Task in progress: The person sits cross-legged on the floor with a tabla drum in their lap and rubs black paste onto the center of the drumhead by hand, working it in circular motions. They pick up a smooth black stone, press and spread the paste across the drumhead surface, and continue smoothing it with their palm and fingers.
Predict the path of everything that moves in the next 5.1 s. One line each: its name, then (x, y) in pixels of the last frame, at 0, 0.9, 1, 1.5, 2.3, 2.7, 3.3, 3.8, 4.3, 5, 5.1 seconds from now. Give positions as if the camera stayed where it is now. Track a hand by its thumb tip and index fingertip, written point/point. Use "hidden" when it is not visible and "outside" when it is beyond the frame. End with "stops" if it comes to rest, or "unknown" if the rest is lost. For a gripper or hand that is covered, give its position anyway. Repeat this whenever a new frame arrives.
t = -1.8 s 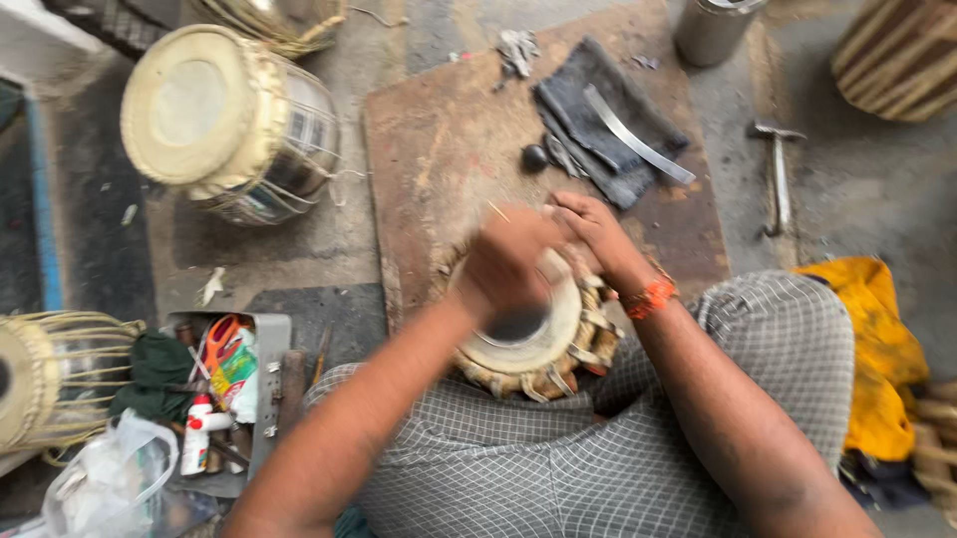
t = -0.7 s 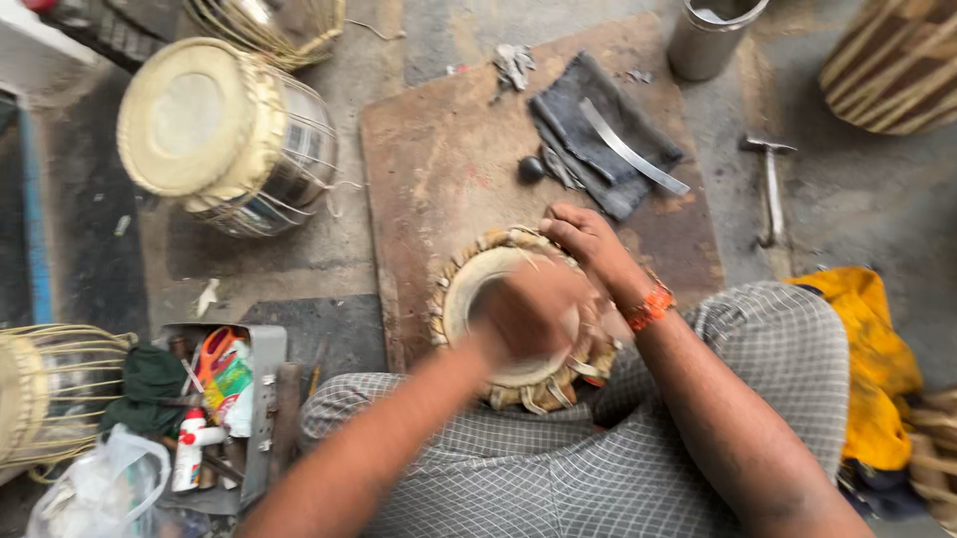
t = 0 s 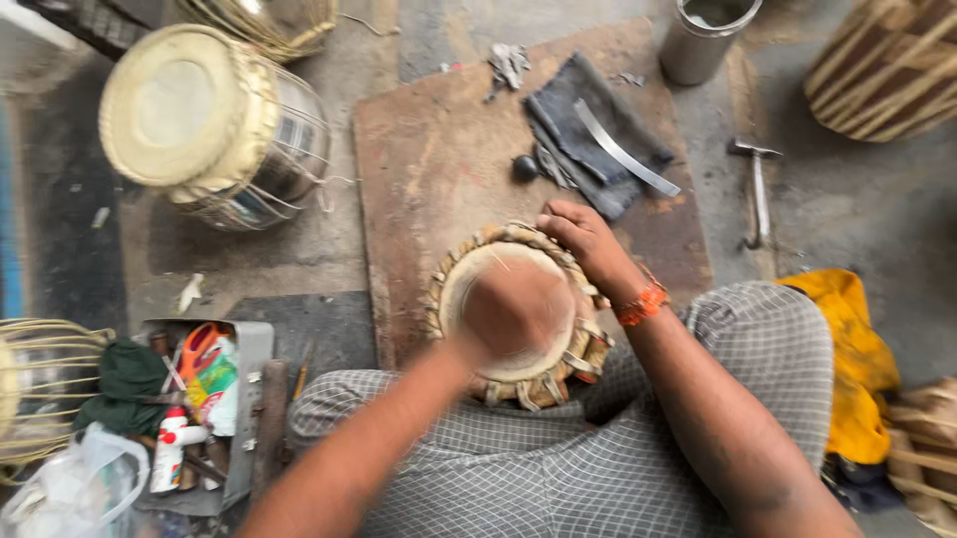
small wooden tabla with black center: (513, 314) (520, 309) (523, 306) (518, 293) (517, 308) (519, 312) (516, 312) stops
left hand: (556, 289)/(553, 295) (527, 287)/(523, 295) (518, 268)/(514, 276) (571, 291)/(558, 293) (587, 317)/(569, 330) (587, 293)/(572, 306) (607, 305)/(595, 313) (591, 294)/(584, 298) (593, 305)/(595, 305) (577, 307)/(578, 287) (587, 310)/(575, 274)
right hand: (541, 223)/(561, 239) (568, 216)/(563, 216) (588, 247)/(585, 226) (532, 395)/(589, 294) (569, 396)/(590, 278) (571, 397)/(604, 268) (576, 398)/(598, 281) (574, 398)/(597, 285) (574, 404)/(599, 285) (575, 413)/(596, 288) (570, 407)/(595, 286)

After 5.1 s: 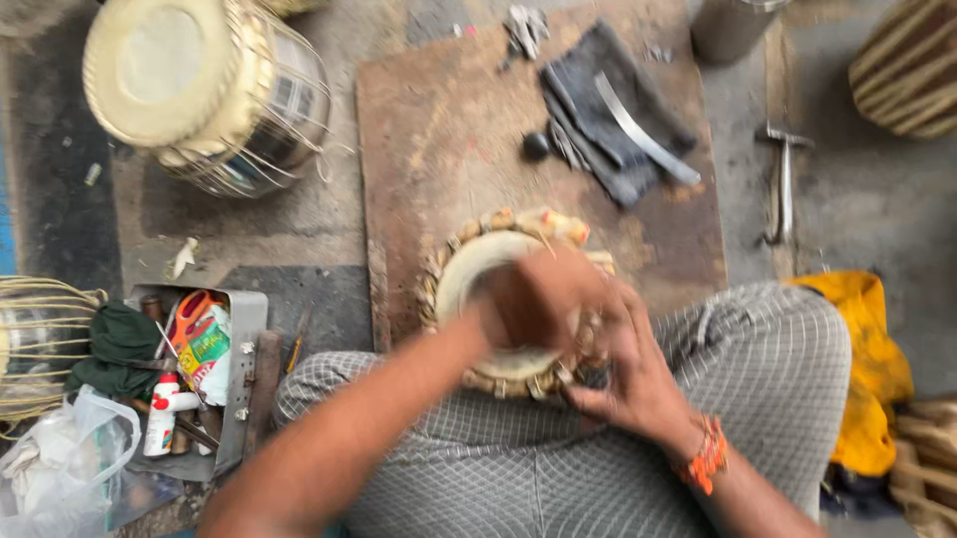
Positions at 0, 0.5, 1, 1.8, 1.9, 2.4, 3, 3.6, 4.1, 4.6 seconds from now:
small wooden tabla with black center: (513, 303) (519, 303) (518, 301) (525, 305) (523, 300) (520, 300) (523, 291) stops
left hand: (592, 300)/(581, 262) (588, 275)/(577, 243) (582, 249)/(579, 254) (581, 235)/(582, 230) (579, 234)/(574, 224) (573, 243)/(574, 223) (596, 351)/(574, 330) (595, 356)/(565, 340) (572, 306)/(544, 293) (580, 336)/(556, 316)
right hand: (567, 397)/(602, 276) (571, 387)/(600, 275) (566, 386)/(608, 266) (570, 380)/(611, 264) (572, 380)/(597, 274) (573, 377)/(611, 263) (576, 381)/(614, 261) (575, 382)/(621, 257) (574, 377)/(623, 256) (572, 389)/(621, 258)

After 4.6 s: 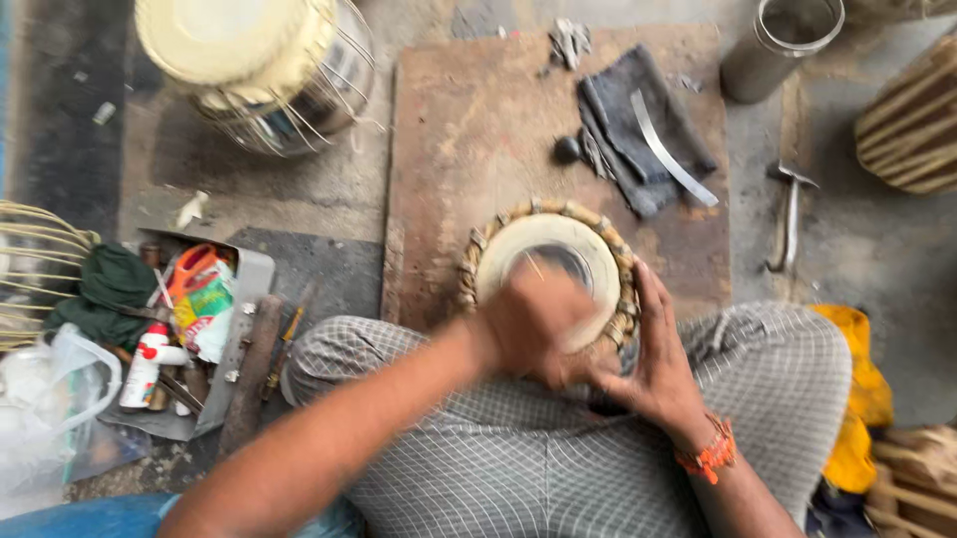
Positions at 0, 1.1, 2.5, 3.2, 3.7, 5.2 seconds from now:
left hand: (600, 330)/(579, 309) (599, 274)/(585, 283) (575, 240)/(575, 239) (643, 282)/(635, 277) (623, 234)/(612, 234) (634, 215)/(625, 218)
right hand: (581, 384)/(643, 263) (563, 378)/(620, 281) (584, 382)/(634, 258) (601, 359)/(623, 224) (587, 369)/(649, 248) (603, 369)/(648, 247)

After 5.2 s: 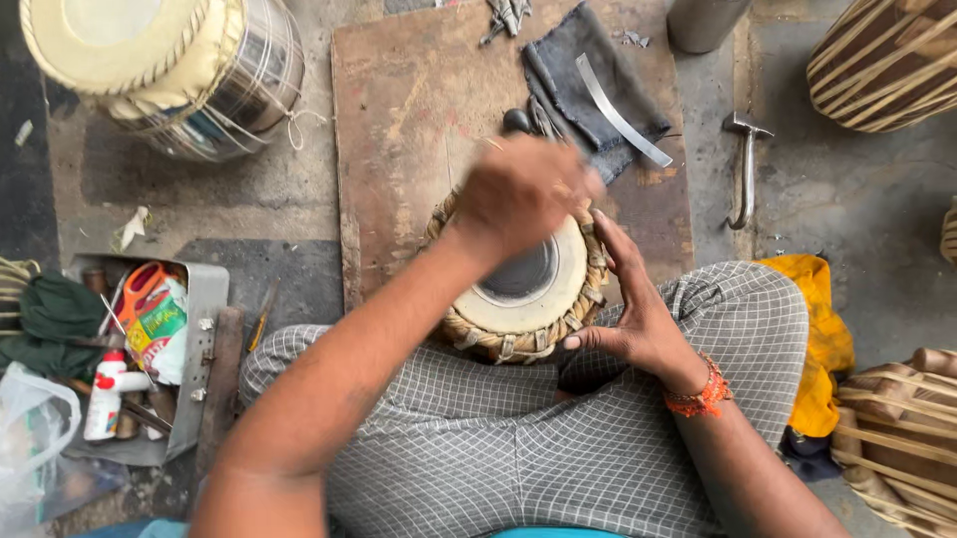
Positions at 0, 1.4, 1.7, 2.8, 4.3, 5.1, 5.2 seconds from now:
left hand: (585, 186)/(577, 190) (604, 219)/(591, 213) (602, 221)/(590, 213) (590, 229)/(589, 212) (620, 240)/(605, 235) (586, 244)/(602, 234) (592, 257)/(610, 246)

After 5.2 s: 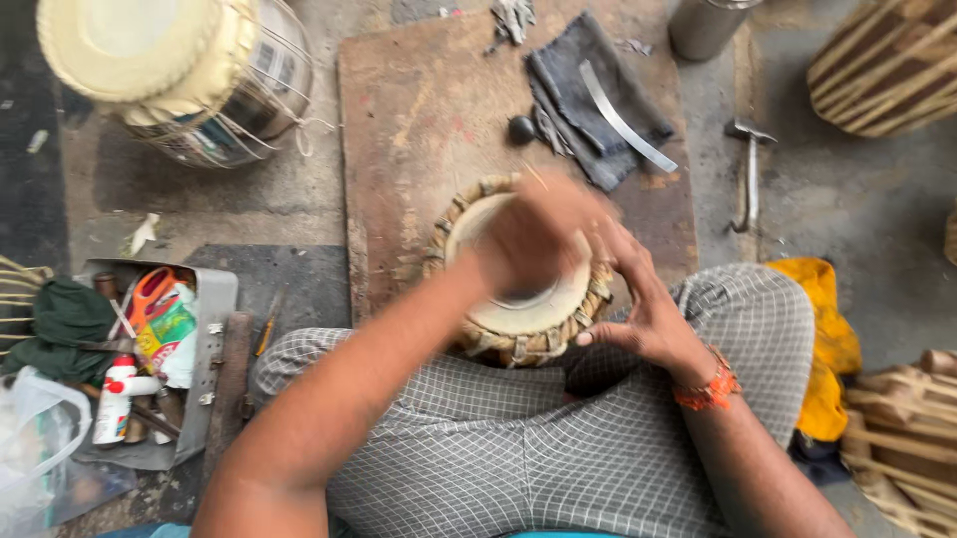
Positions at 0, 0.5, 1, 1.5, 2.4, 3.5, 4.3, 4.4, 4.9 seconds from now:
small wooden tabla with black center: (519, 272) (513, 269) (522, 272) (523, 259) (527, 262) (535, 273) (544, 275) (540, 276) (534, 276)
smooth black polishing stone: hidden hidden hidden hidden (528, 243) (523, 263) stops
left hand: (599, 261)/(616, 250) (614, 278)/(608, 268) (586, 216)/(573, 211) (583, 293)/(562, 270) (521, 176)/(511, 146) (497, 184)/(482, 193) (522, 186)/(533, 181) (520, 180)/(533, 177) (515, 181)/(528, 175)
right hand: (578, 345)/(600, 227) (578, 345)/(600, 220) (582, 337)/(609, 215) (592, 333)/(611, 213) (528, 253)/(551, 223) (519, 275)/(527, 260) (504, 342)/(511, 323) (506, 289)/(525, 275) (546, 280)/(536, 253)

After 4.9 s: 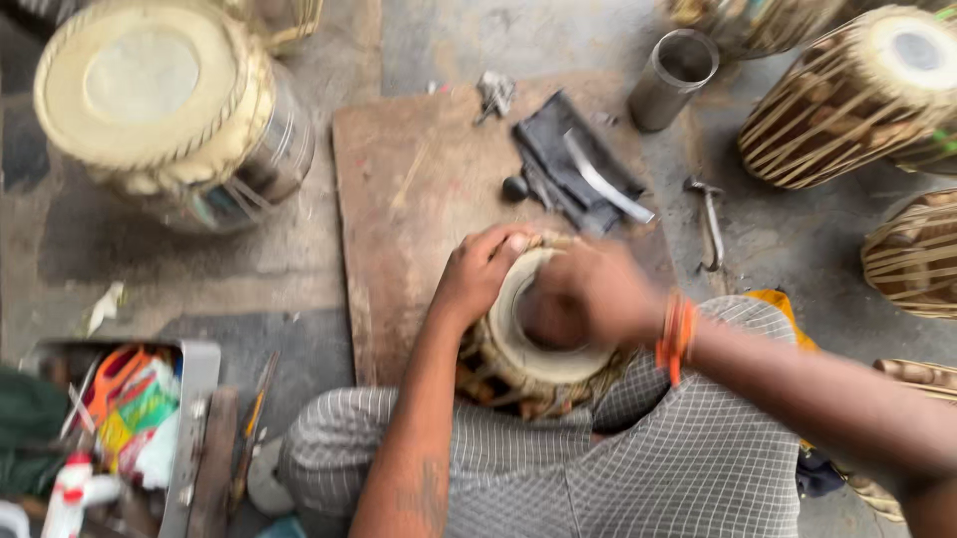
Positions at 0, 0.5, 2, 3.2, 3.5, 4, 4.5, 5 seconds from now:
left hand: (524, 234)/(530, 229) (524, 241)/(526, 231) (524, 239)/(526, 231) (516, 235)/(529, 238) (509, 234)/(525, 240) (506, 229)/(519, 240) (502, 228)/(513, 228) (499, 231)/(513, 241)
right hand: (559, 325)/(547, 301) (558, 356)/(547, 331) (538, 313)/(558, 299) (529, 355)/(537, 337) (508, 362)/(505, 341) (496, 342)/(515, 325) (501, 316)/(503, 306) (497, 388)/(496, 373)

